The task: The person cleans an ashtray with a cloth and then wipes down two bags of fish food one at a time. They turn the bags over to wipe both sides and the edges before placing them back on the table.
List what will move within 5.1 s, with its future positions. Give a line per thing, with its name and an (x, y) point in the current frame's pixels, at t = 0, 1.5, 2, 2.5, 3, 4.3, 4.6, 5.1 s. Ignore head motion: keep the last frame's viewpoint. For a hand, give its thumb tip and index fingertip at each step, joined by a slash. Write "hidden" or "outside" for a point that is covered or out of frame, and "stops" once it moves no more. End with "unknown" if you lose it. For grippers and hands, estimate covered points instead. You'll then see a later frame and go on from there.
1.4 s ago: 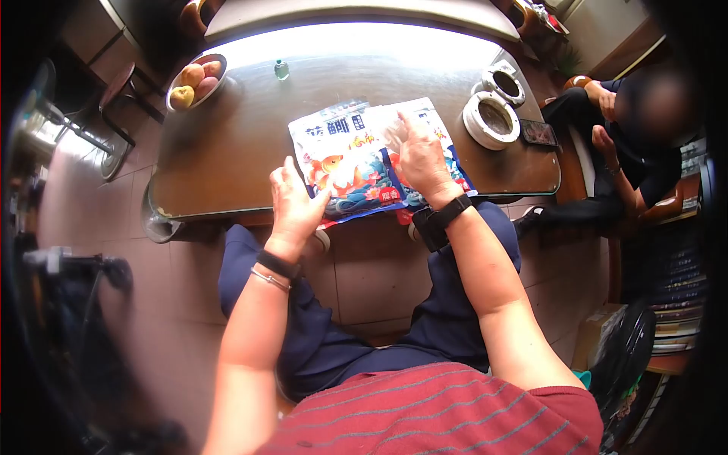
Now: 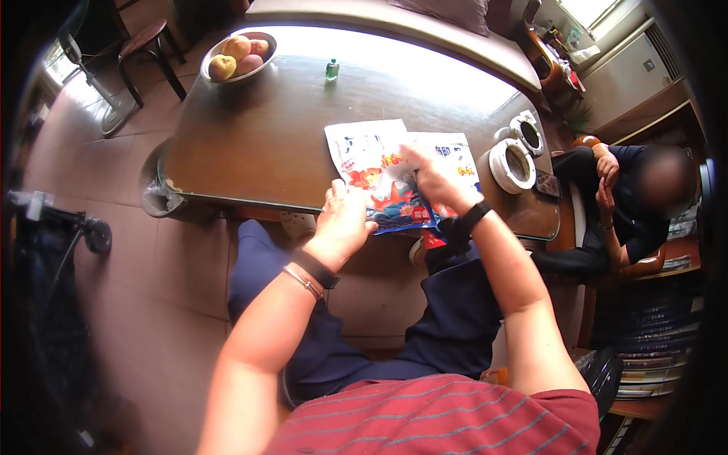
white cloth: (398, 166) (411, 168) (429, 174) (375, 212) (479, 171) (425, 175) (462, 177) (493, 190)
left hand: (373, 226)/(355, 195) (372, 226)/(354, 194) (370, 228)/(353, 188) (364, 233)/(353, 186) (372, 223)/(360, 174) (377, 232)/(394, 190) stops
right hand: (420, 169)/(401, 146) (419, 185)/(413, 178) (437, 182)/(433, 175) (387, 232)/(380, 229) (484, 180)/(480, 174) (437, 198)/(431, 177) (468, 186)/(466, 167) (507, 181)/(515, 175)

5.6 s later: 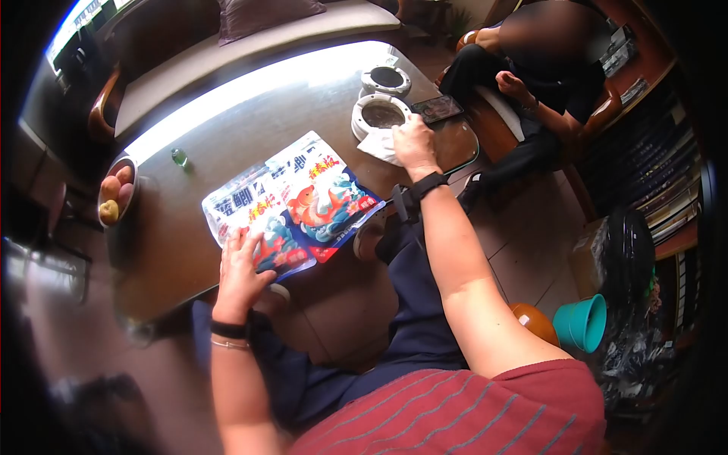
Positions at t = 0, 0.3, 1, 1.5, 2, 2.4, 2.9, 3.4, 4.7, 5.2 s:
fish food bag with goldfish print: (256, 223) (256, 223) (256, 223) (256, 223) (256, 223) (256, 223) (256, 223) (256, 223) (243, 219) (246, 238)
white cloth: (379, 146) (385, 144) (489, 218) (412, 227) (421, 227) (432, 227) (452, 228) (460, 231) (243, 234) (255, 239)
white round ashtray: (381, 118) (381, 119) (464, 190) (408, 214) hidden hidden hidden hidden hidden hidden
left hand: (270, 276)/(257, 234) (270, 277)/(258, 235) (266, 276)/(259, 233) (272, 275)/(263, 231) (271, 273)/(261, 231) (271, 273)/(260, 229) (201, 346)/(196, 341) (185, 328)/(182, 330) (264, 280)/(234, 255) (236, 255)/(234, 249)
right hand: (395, 128)/(409, 117) (393, 126)/(407, 137) (486, 193)/(485, 198) (418, 210)/(426, 213) (405, 214)/(409, 213) (401, 223)/(397, 222) (438, 218)/(423, 213) (445, 227)/(437, 224) (263, 248)/(243, 232) (270, 245)/(261, 226)

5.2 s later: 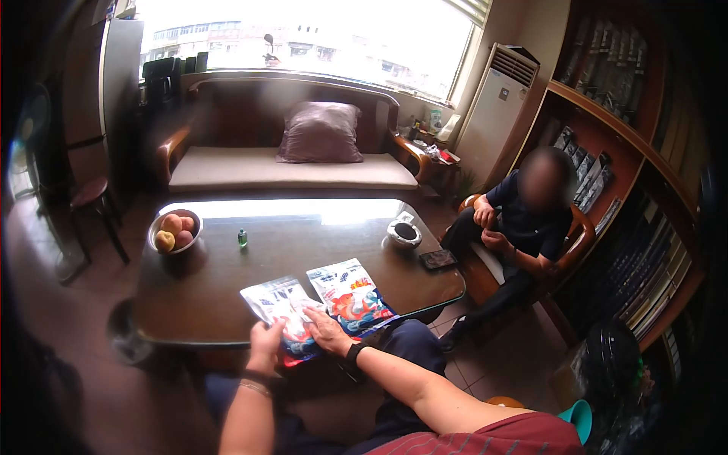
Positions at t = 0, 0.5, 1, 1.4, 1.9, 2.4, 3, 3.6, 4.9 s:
fish food bag with goldfish print: (284, 317) (285, 317) (289, 318) (307, 324) (292, 319) (300, 317) (294, 316) (301, 303) (272, 299)
white cloth: (298, 317) (280, 312) (291, 279) (318, 277) (290, 285) (323, 282) (332, 295) (341, 308) (304, 308)
left hand: (283, 321)/(281, 318) (293, 328)/(290, 311) (297, 332)/(293, 310) (301, 337)/(298, 313) (300, 337)/(294, 310) (294, 334)/(288, 305) (280, 329)/(282, 310) (300, 337)/(299, 319) (282, 324)/(288, 312)
right hand: (309, 324)/(305, 310) (294, 327)/(283, 314) (302, 304)/(295, 282) (332, 291)/(319, 278) (302, 317)/(286, 295) (331, 299)/(322, 283) (323, 331)/(314, 333) (323, 313)/(334, 317) (314, 343)/(297, 320)

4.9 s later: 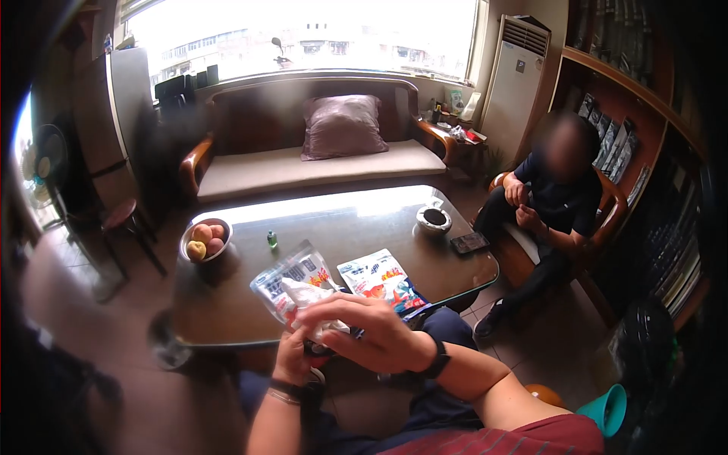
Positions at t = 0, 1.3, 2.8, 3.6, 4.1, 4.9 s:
fish food bag with goldfish print: (301, 296) (316, 303) (304, 289) stops
white cloth: (312, 305) (328, 308) (356, 312) (359, 290) (347, 297) (379, 271)
left hand: (309, 320)/(315, 307) (321, 318)/(322, 304) (302, 299)/(303, 291) stops
right hand: (322, 339)/(306, 317) (333, 329)/(324, 305) (347, 300)/(340, 295) (363, 286)/(353, 281) (346, 296)/(340, 294) (378, 266)/(374, 265)

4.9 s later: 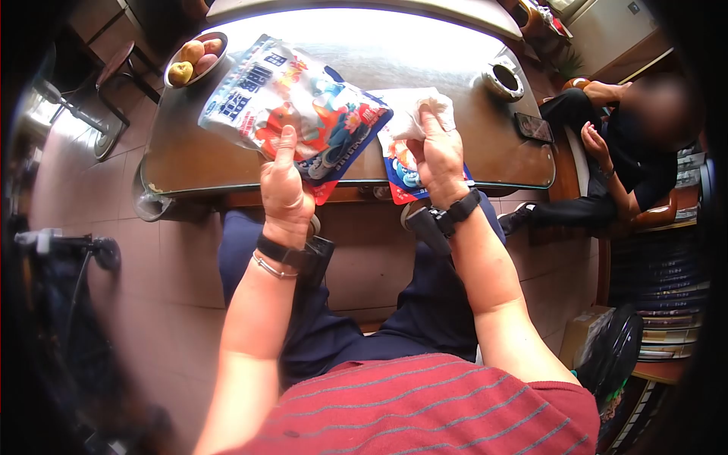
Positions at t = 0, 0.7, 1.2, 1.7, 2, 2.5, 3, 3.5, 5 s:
fish food bag with goldfish print: (296, 111) (292, 109) (291, 109) (293, 113) (296, 111) (288, 110) (289, 108) (295, 111) (309, 132)
fish food bag with goldfish print: (419, 143) (419, 143) (419, 143) (419, 143) (419, 143) (419, 143) (419, 143) (419, 143) (430, 134)
white cloth: (421, 114) (386, 146) (376, 149) (368, 158) (389, 136) (373, 150) (343, 192) (378, 150) (474, 133)
left hand: (288, 127)/(294, 118) (290, 126)/(298, 117) (291, 127)/(298, 117) (286, 129)/(289, 117) (282, 125)/(292, 120) (288, 127)/(290, 116) (289, 128)/(286, 116) (294, 129)/(298, 118) (326, 137)/(286, 116)
right hand: (422, 107)/(416, 103) (391, 114)/(373, 112) (374, 127)/(365, 120) (362, 142)/(355, 135) (402, 126)/(396, 119) (373, 128)/(363, 122) (332, 187)/(330, 172) (373, 132)/(369, 127) (452, 144)/(456, 131)

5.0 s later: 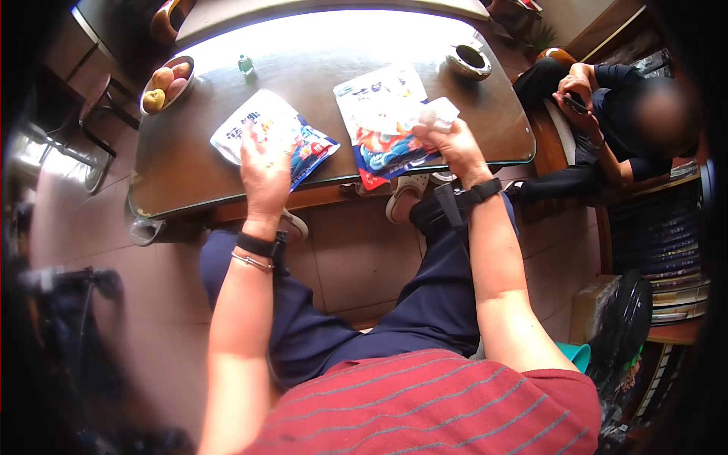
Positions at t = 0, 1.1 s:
fish food bag with goldfish print: (388, 122) (285, 114)
white cloth: (437, 115) (394, 112)
left hand: (291, 140)/(252, 126) (286, 137)/(289, 119)
right hand: (415, 129)/(418, 115) (392, 102)/(380, 105)

